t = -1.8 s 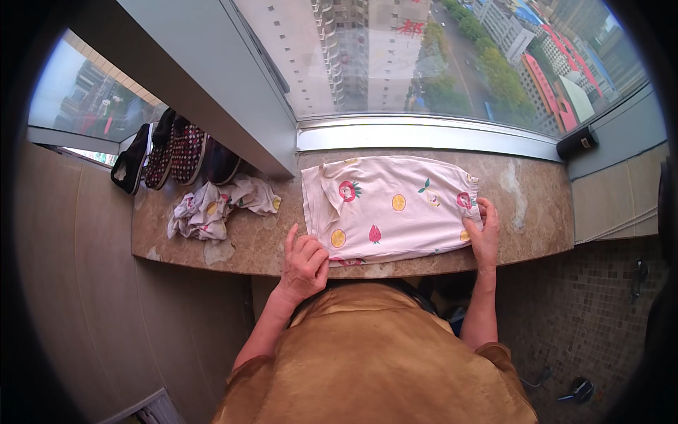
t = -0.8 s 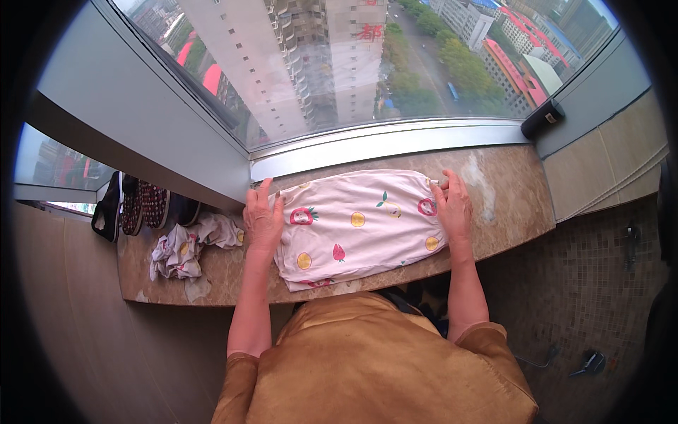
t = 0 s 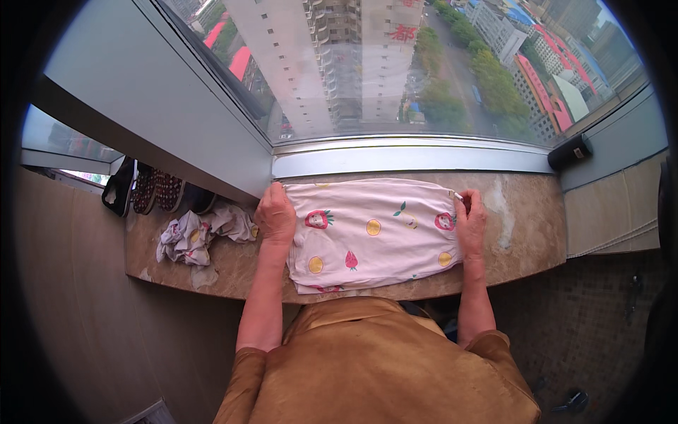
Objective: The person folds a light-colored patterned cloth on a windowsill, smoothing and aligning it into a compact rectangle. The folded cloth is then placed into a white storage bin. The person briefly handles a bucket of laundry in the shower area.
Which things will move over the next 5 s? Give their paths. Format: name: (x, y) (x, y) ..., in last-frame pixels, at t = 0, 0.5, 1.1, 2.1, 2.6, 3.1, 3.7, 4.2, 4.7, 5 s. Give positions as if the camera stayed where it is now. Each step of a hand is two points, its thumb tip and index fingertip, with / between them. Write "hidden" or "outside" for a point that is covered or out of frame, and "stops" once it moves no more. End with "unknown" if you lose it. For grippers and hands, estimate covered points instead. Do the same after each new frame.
pink fruit-print shorts: (371, 233) (369, 235) (370, 232) (373, 241) (393, 184) (381, 230) (387, 232) (382, 236) (382, 236) (389, 234)
left hand: (282, 189)/(279, 188) (270, 207)/(269, 203) (275, 194)/(271, 191) (308, 203)/(309, 198) (271, 192)/(276, 190) (309, 274)/(315, 272) (369, 239)/(359, 202) (378, 218)/(373, 184) (316, 226)/(292, 216) (331, 232)/(316, 231)
right hand: (458, 199)/(462, 196) (447, 205)/(449, 203) (452, 193)/(457, 193) (449, 201)/(456, 197) (503, 194)/(508, 191) (474, 253)/(469, 249) (426, 224)/(440, 199) (380, 222)/(389, 193) (410, 221)/(427, 193) (363, 228)/(374, 199)

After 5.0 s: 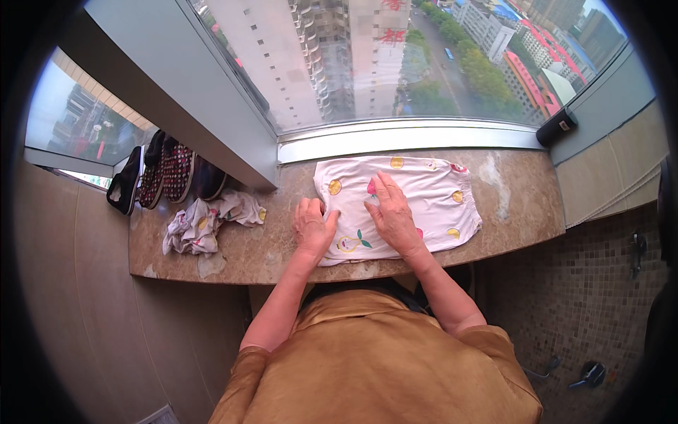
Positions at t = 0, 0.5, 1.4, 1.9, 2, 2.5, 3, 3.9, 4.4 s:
pink fruit-print shorts: (392, 209) (394, 206) (350, 220) (381, 220) (384, 222) (388, 217) (384, 209) (378, 216) (371, 213)
left hand: (336, 214)/(321, 213) (335, 211)/(335, 202) (279, 195)/(279, 178) (377, 164)/(377, 162) (388, 169)/(384, 168) (397, 178)/(388, 152) (381, 270)/(378, 244) (382, 231)/(370, 198) (375, 216)/(348, 177)
right hand: (367, 205)/(376, 177) (342, 243)/(342, 212) (322, 263)/(315, 244) (405, 241)/(403, 225) (414, 241)/(408, 227) (426, 244)/(406, 235) (417, 245)/(402, 241) (419, 204)/(422, 186) (385, 199)/(384, 167)

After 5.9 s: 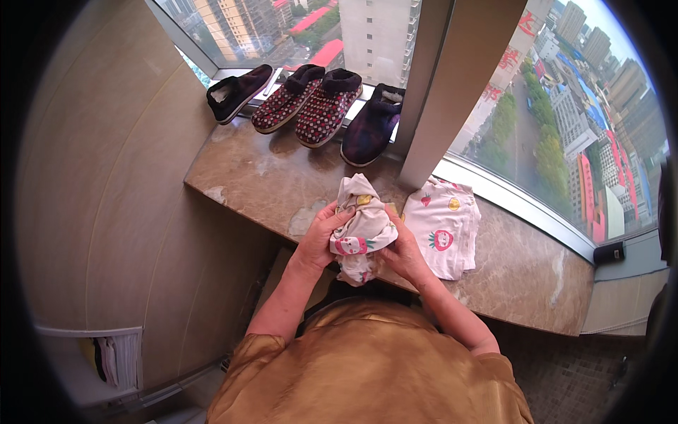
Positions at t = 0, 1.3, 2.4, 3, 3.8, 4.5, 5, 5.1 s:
pink fruit-print T-shirt: (360, 226) (497, 244) (477, 243) (463, 243) (482, 245) (470, 245) (526, 195) (518, 203)
left hand: (348, 209)/(359, 197) (475, 219)/(477, 213) (445, 245)/(439, 242) (425, 207)/(420, 195) (503, 207)/(505, 185) (485, 231)/(492, 216) (521, 193)/(540, 186) (500, 212)/(520, 202)
right hand: (370, 246)/(377, 209) (566, 229)/(561, 225) (478, 281)/(482, 276) (483, 242)/(493, 218) (458, 235)/(459, 220) (484, 259)/(487, 233) (551, 221)/(563, 209) (545, 234)/(555, 219)

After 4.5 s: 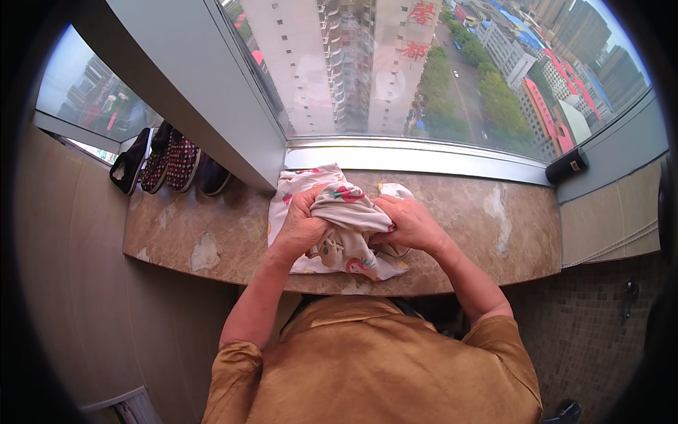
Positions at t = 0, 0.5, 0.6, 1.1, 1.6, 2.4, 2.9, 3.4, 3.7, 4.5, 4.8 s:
pink fruit-print T-shirt: (350, 228) (382, 152) (382, 163) (389, 201) (398, 212) (400, 202) (400, 202) (398, 228) (399, 214) (396, 215) (391, 215)
left hand: (345, 212)/(349, 191) (346, 157)/(361, 140) (342, 187)/(356, 167) (353, 265)/(355, 232) (337, 262)/(347, 245) (370, 243)/(365, 227) (343, 237)/(343, 232) (344, 295)/(338, 282) (334, 206)/(332, 198) (320, 248)/(320, 238) (293, 230)/(273, 217)
right hand: (376, 236)/(368, 207) (442, 166)/(451, 145) (444, 183)/(448, 160) (465, 242)/(463, 232) (486, 265)/(482, 255) (483, 227)/(483, 213) (488, 241)/(489, 234) (488, 261)/(487, 250) (487, 224)/(493, 208) (481, 227)/(488, 211) (492, 227)/(495, 213)

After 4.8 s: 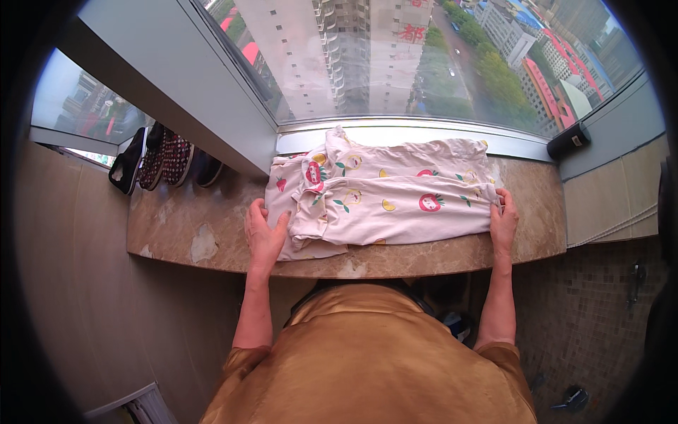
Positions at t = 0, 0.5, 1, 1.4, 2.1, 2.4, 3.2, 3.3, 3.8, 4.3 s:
pink fruit-print shorts: (281, 204) (289, 201) (265, 225) (235, 215) (224, 220) stops
pink fruit-print T-shirt: (390, 196) (392, 195) (383, 206) (384, 210) (388, 199) (387, 197) (390, 196) stops
left hand: (289, 215)/(269, 203) (295, 216)/(276, 204) (250, 225)/(240, 205) (231, 204)/(219, 184) (308, 158)/(301, 140) (322, 209)/(314, 191) (321, 192)/(314, 182) (326, 193)/(318, 183) (320, 204)/(318, 202) (332, 213)/(323, 213)
right hand: (494, 206)/(497, 191) (494, 204)/(495, 189) (493, 208)/(495, 191) (491, 207)/(495, 191) (480, 199)/(492, 189) (481, 201)/(490, 193) (481, 179)/(485, 177) (480, 179)/(483, 175) (490, 195)/(489, 189) (482, 187)/(482, 184)

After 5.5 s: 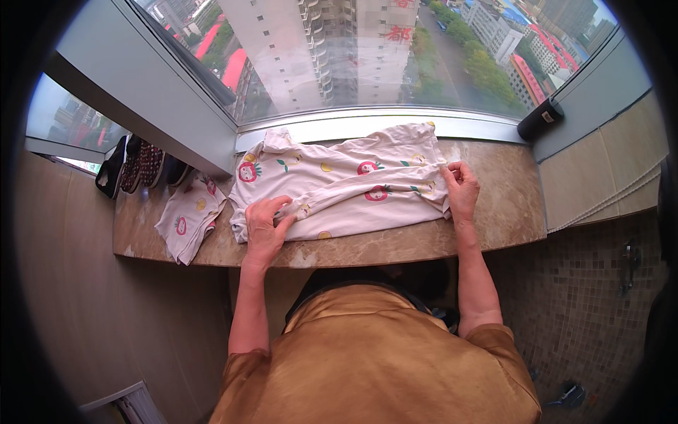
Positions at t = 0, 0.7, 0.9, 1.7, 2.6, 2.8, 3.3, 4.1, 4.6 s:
pink fruit-print T-shirt: (339, 185) (345, 185) (349, 186) (350, 216) (350, 200) (346, 171) (342, 198) (342, 204) (334, 204)
left hand: (292, 217)/(288, 203) (290, 211)/(283, 208) (288, 237)/(283, 231) (300, 298)/(305, 299) (248, 189)/(250, 182) (235, 142)/(239, 135) (268, 255)/(275, 252) (276, 206)/(255, 186) (245, 217)/(240, 216)
right hand: (443, 168)/(447, 170) (456, 166)/(459, 168) (464, 181)/(470, 180) (468, 275)/(467, 271) (478, 179)/(482, 172) (487, 132)/(485, 128) (446, 236)/(446, 231) (425, 188)/(430, 183) (434, 187)/(441, 181)

